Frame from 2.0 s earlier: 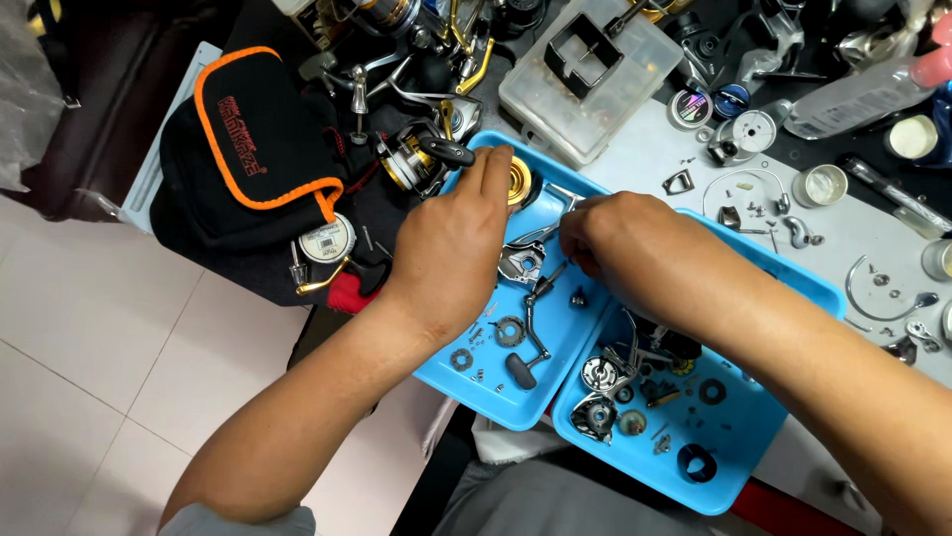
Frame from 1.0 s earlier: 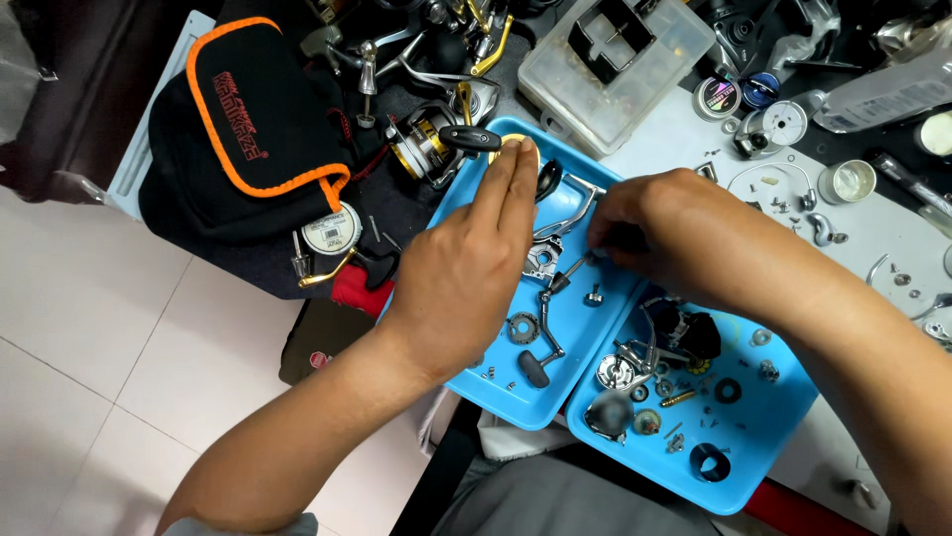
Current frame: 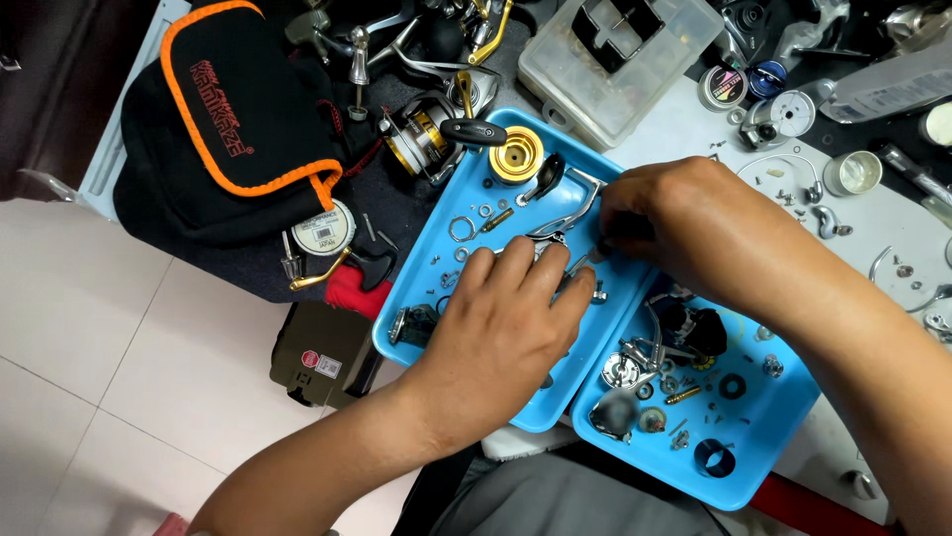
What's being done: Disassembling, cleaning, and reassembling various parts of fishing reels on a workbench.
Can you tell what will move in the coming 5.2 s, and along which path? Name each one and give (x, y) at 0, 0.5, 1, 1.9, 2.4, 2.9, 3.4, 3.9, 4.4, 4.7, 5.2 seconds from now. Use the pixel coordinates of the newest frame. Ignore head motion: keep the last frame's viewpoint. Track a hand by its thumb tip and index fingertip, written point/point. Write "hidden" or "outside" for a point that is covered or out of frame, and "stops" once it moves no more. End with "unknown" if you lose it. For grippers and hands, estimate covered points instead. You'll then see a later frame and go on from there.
round silver cap: (861, 484) (861, 484) (861, 484) (883, 473) (863, 484) (862, 515) (843, 510) (669, 241) (645, 223) (632, 214) (632, 214)
thin wire retaining clip: (865, 448) (865, 448) (865, 448) (865, 448) (865, 448) (873, 443) (866, 479) hidden hidden hidden hidden
left hand: (563, 301)/(581, 272) (550, 328)/(577, 289) (560, 348)/(582, 318) outside/(884, 517) (892, 472)/(887, 474) (881, 450)/(875, 442) (883, 494)/(880, 494) (617, 242)/(624, 247) (601, 237)/(611, 237) (624, 250)/(638, 242) (641, 298)/(637, 282)
right hand: (611, 252)/(610, 245) (640, 237)/(603, 227) (624, 243)/(605, 239) (946, 525)/(944, 495) (911, 526)/(932, 512) outside outside/(887, 525) (687, 280)/(708, 250) (667, 233)/(657, 220) (717, 341)/(730, 323) (651, 340)/(677, 356)

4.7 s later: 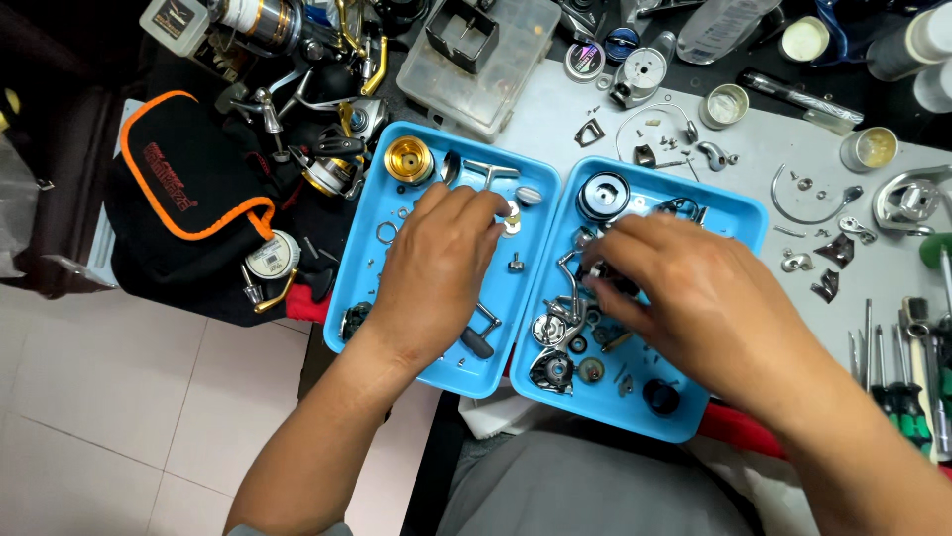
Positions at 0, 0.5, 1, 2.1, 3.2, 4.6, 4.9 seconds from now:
silver reel crank handle: (568, 271) (568, 271) (562, 272) (892, 450) (890, 447) (931, 462) (936, 458)
left hand: (495, 224)/(505, 215) (501, 260)/(499, 248) (501, 293)/(499, 293) (911, 467)/(908, 442) (914, 455)/(897, 455) outside/(931, 462) outside/(936, 464)
right hand: (589, 287)/(598, 268) (563, 302)/(594, 313) (568, 301)/(587, 317) outside outside outside outside

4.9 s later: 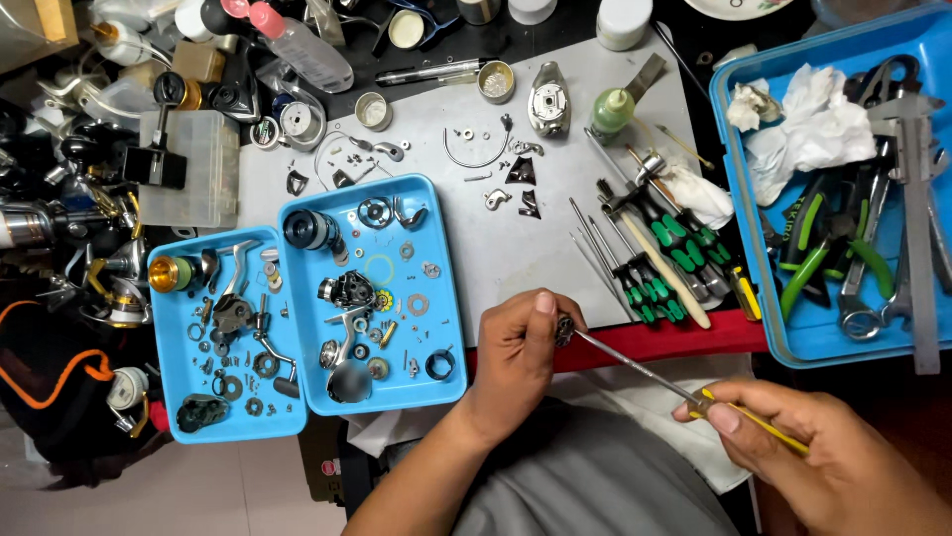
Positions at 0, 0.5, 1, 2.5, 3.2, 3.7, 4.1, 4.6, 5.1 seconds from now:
silver reel crank handle: (562, 329) (568, 333) (574, 348) (538, 355) (546, 345) (554, 336) (553, 332) (556, 356) (515, 365)
large yellow-handled screwdriver: (704, 402) (705, 404) (711, 428) (793, 377) (707, 199) stops
left hand: (545, 296)/(582, 332) (554, 307)/(586, 334) (563, 331)/(588, 349) (519, 307)/(564, 371) (504, 335)/(549, 339) (476, 313)/(495, 302) (467, 321)/(485, 307) (457, 391)/(496, 355) (403, 395)/(434, 376)
right hand: (716, 413)/(679, 423) (709, 429)/(697, 411) (705, 435)/(690, 456) (762, 380)/(745, 374) (694, 200)/(709, 176) (588, 329)/(587, 289) (582, 362)/(582, 327) (582, 348)/(580, 314) (540, 332)/(527, 326)

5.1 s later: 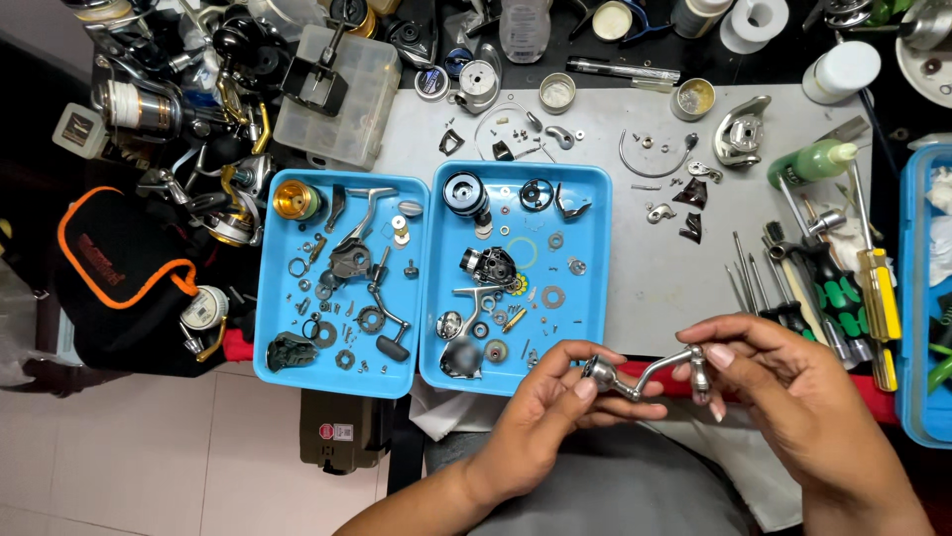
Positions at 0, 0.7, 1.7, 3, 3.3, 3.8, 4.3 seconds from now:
silver reel crank handle: (650, 375) (649, 393) (506, 374) (488, 231) (535, 257) stops
left hand: (593, 383)/(616, 370) (655, 409)/(651, 395) (520, 371)/(519, 346) (438, 396)/(464, 396) (497, 414)/(521, 426) (574, 506)/(596, 488) (538, 457)/(536, 417)
right hand: (712, 350)/(684, 341) (679, 415)/(677, 382) (558, 386)/(550, 363) (522, 246)/(524, 232) (681, 344)/(667, 314) (704, 499)/(683, 466) (668, 454)/(668, 435)

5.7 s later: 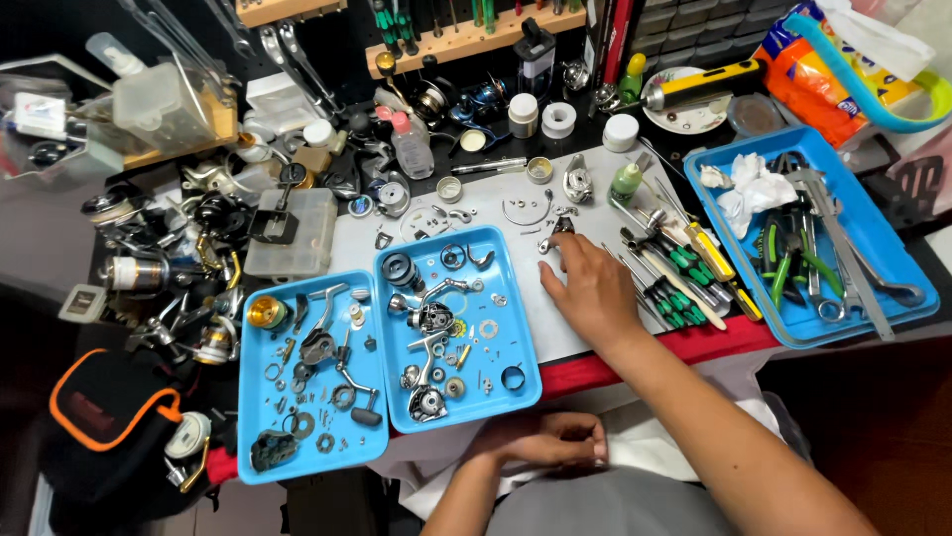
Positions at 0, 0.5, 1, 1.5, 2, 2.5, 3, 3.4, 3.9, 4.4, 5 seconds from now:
blue parts tray with dark spool: (457, 329) (457, 329) (473, 336) (480, 349) (482, 356) (508, 387) (551, 372) (564, 355) (561, 346) stops
left hand: (609, 453)/(596, 458) (601, 434)/(592, 436) (594, 472)/(581, 468) (547, 467)/(545, 436) (473, 456)/(485, 451) (450, 461)/(458, 440) (461, 425)/(467, 431) (473, 429)/(470, 397) (487, 438)/(472, 404) (493, 447)/(469, 400) (462, 450)/(445, 413)
right hand: (545, 266)/(553, 246) (520, 334)/(521, 316) (537, 351)/(539, 339) (553, 290)/(552, 276) (545, 266)/(532, 253) (610, 335)/(594, 321) (658, 370)/(650, 352) (670, 382)/(669, 368) (667, 379)/(666, 368) (665, 379)/(665, 366) (706, 381)/(698, 386)

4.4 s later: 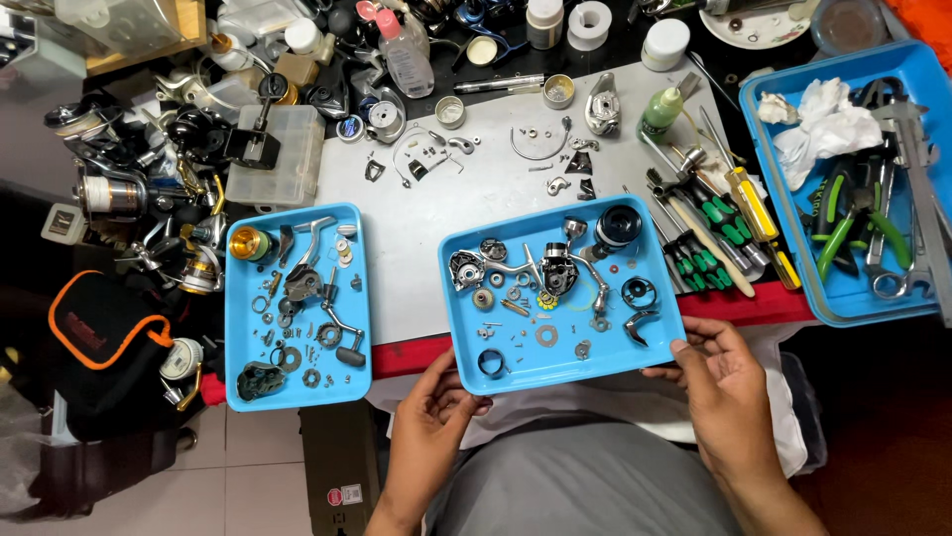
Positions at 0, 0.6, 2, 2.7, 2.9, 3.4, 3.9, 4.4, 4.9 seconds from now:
metal drive gear with shaft: (483, 299) (483, 299) (468, 282) (539, 332) (540, 336) (539, 351) (549, 333) (543, 304) (489, 284)
left hand: (479, 395)/(459, 344) (445, 396)/(432, 356) (476, 298)/(466, 286) (535, 346)/(529, 334) (532, 349)/(526, 338) (531, 363)/(521, 356) (489, 330)/(478, 330) (451, 309)/(470, 305) (455, 312)/(466, 299)
right hand: (676, 340)/(678, 325) (723, 346)/(712, 350) (670, 311)/(670, 307) (549, 366)/(547, 325) (551, 370)/(549, 329) (555, 379)/(544, 346) (561, 360)/(554, 327) (547, 323)/(540, 306) (501, 297)/(496, 288)

